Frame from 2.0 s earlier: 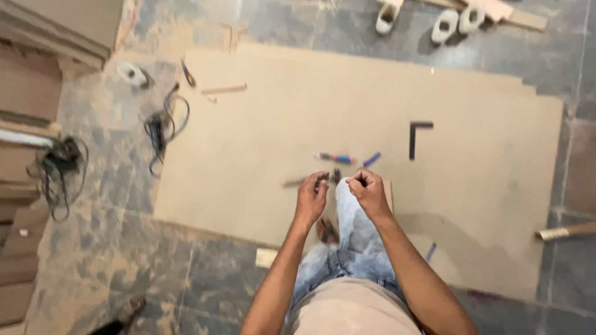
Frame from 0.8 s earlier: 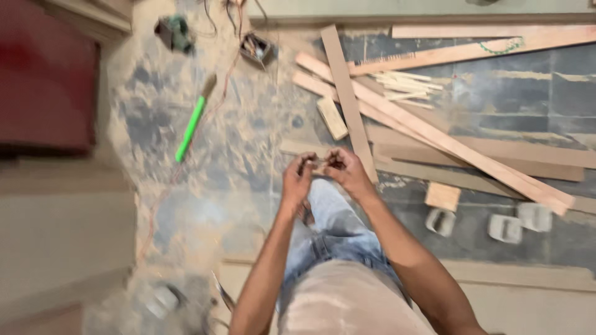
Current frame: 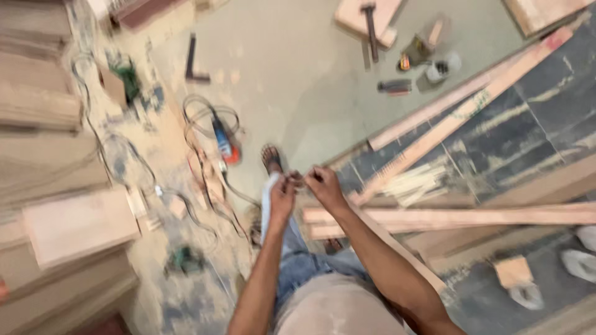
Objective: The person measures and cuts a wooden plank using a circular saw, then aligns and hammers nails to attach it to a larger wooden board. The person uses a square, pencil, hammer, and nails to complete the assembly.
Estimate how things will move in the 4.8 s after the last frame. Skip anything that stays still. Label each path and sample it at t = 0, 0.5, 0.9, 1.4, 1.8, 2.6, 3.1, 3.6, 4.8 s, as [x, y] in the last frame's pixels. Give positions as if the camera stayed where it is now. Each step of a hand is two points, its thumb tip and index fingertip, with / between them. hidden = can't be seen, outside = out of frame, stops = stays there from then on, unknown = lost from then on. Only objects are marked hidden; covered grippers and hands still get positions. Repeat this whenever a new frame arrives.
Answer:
claw hammer with dark handle: [372, 30] [372, 30] [372, 30] [372, 30] [372, 30] [372, 30] [372, 30] [371, 24] [353, 104]
left hand: [292, 178]/[295, 172] outside/[334, 9] [305, 12]/outside [257, 13]/[237, 13] outside [360, 10]/[361, 1] [362, 3]/outside [361, 6]/outside [378, 39]/[383, 32]
right hand: [306, 173]/[311, 177] [338, 34]/[339, 34] outside [323, 26]/[335, 45] outside/[349, 2] [355, 26]/[374, 25] [355, 20]/[378, 13] [362, 28]/[374, 22] [436, 85]/[435, 88]

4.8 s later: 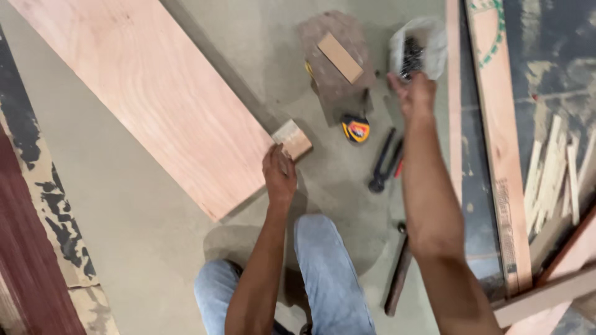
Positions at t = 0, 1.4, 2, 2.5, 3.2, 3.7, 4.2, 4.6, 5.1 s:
wide plywood board with Blue Star lettering and end battens: [144, 84] [144, 84] [140, 134] [134, 223] [168, 191] [159, 178] [177, 188] [177, 206] [166, 221]
translucent plastic nail container: [417, 51] hidden outside stops
left hand: [287, 157]/[277, 143] [211, 182]/[184, 182] [191, 203]/[202, 210] [201, 239]/[208, 244] [210, 224]/[221, 186] [259, 231]/[289, 207] [241, 249]/[261, 225] [213, 293]/[209, 288] outside
right hand: [413, 69]/[410, 65] [286, 167]/[305, 152] [263, 182]/[287, 166] [271, 255]/[267, 232] [258, 268]/[265, 242] [253, 278]/[264, 240] [250, 299]/[255, 270] [245, 306]/[247, 294] [256, 264]/[257, 259]

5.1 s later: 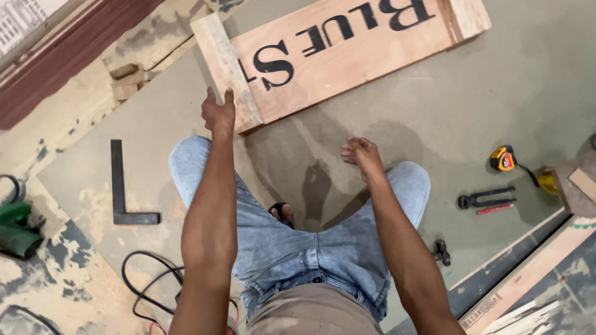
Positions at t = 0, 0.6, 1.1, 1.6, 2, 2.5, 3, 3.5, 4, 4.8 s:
wide plywood board with Blue Star lettering and end battens: [340, 48] [344, 29] stops
long plywood strip with green and red stamps: [540, 261] [540, 261] [540, 261] [540, 261] [595, 283] outside outside outside outside [545, 90]
left hand: [230, 96]/[210, 93] [434, 171]/[434, 163] [478, 258]/[473, 253] [431, 268]/[449, 252] [440, 268]/[450, 257] [439, 269]/[453, 258] [444, 275]/[452, 264] outside/[486, 334] [453, 309]/[491, 264] [355, 81]/[344, 88]
right hand: [351, 140]/[347, 141] [430, 193]/[430, 192] [473, 271]/[470, 270] [455, 293]/[463, 304] [448, 303]/[463, 321] [496, 283]/[478, 282] [528, 268]/[506, 264] [559, 262]/[536, 244] [567, 220]/[537, 208] [586, 134]/[564, 116]

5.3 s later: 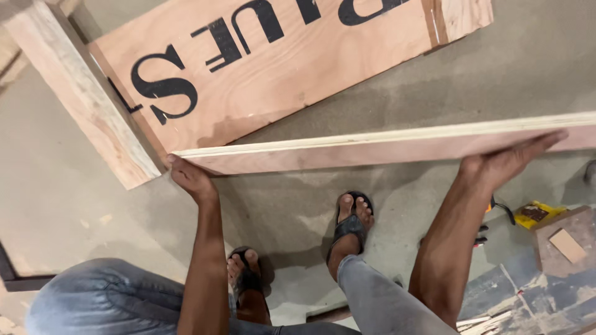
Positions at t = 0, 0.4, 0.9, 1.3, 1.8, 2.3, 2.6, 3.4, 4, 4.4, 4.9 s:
long plywood strip with green and red stamps: [428, 142] [376, 106] [272, 109] [235, 126] [219, 115] [235, 117] [253, 109] [231, 139] [207, 173] [236, 159] [220, 162]
left hand: [173, 160]/[196, 154] [150, 214]/[173, 198] [173, 180]/[177, 167] [161, 179]/[173, 162] [142, 175]/[174, 176] [165, 157]/[184, 161] [152, 170]/[168, 159] [227, 155]/[232, 151] [177, 204]/[180, 193] [165, 208]/[184, 197] [260, 179]/[236, 145]
right hand: [560, 138]/[554, 109] [501, 62]/[494, 28] [313, 91]/[302, 87] [276, 167]/[270, 160] [314, 99]/[307, 39] [314, 115]/[316, 58] [346, 63]/[369, 26] [323, 125]/[339, 60] [282, 164]/[270, 130] [237, 191]/[227, 154] [258, 153]/[251, 126]

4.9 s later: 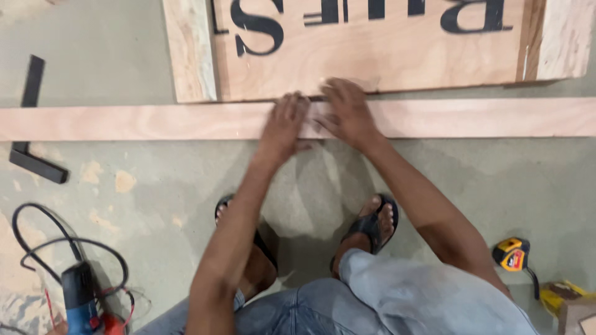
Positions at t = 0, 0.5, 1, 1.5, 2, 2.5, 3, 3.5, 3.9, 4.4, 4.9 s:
wide plywood board with Blue Star lettering and end battens: [372, 37] [372, 37] [372, 37] [372, 37] [372, 37] [361, 29] [348, 47] stops
long plywood strip with green and red stamps: [270, 121] [260, 133] [252, 131] [231, 133] [244, 152] [262, 165] [262, 165] [227, 161] [227, 159] [231, 166] [193, 166]
left hand: [304, 148]/[300, 102] [295, 150]/[296, 105] [293, 154]/[291, 118] [285, 159]/[285, 114] [289, 167]/[285, 129] [212, 90]/[159, 84] [221, 93]/[164, 80] [305, 173]/[304, 131] [302, 166]/[301, 130] [307, 167]/[306, 129] [283, 165]/[251, 153]
right hand: [316, 120]/[324, 88] [399, 158]/[426, 104] [391, 153]/[406, 116] [402, 152]/[414, 116] [389, 158]/[404, 115] [513, 65]/[573, 46] [514, 85]/[563, 66] [471, 141]/[482, 132] [479, 131]/[489, 126] [485, 127]/[490, 123] [392, 86]/[404, 85]

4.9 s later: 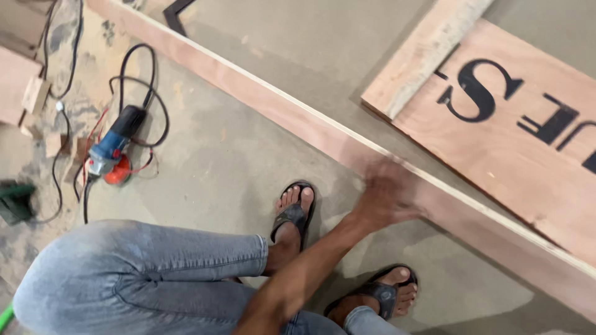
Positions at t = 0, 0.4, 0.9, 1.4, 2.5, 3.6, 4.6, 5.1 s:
long plywood strip with green and red stamps: [326, 135] [306, 146] [416, 47] [413, 20] [390, 29] [357, 30] [392, 49] [332, 115]
left hand: [406, 197]/[394, 169] [326, 160]/[337, 165] [391, 13]/[407, 6] outside [371, 1]/outside [345, 24]/[368, 31] [385, 5]/[404, 8] [396, 158]/[401, 153]
right hand: [567, 221]/[579, 230] [555, 238]/[571, 244] [462, 231]/[480, 230] [422, 153]/[486, 125] [415, 161]/[460, 118] [363, 221]/[397, 158] [440, 308]/[485, 269] unknown

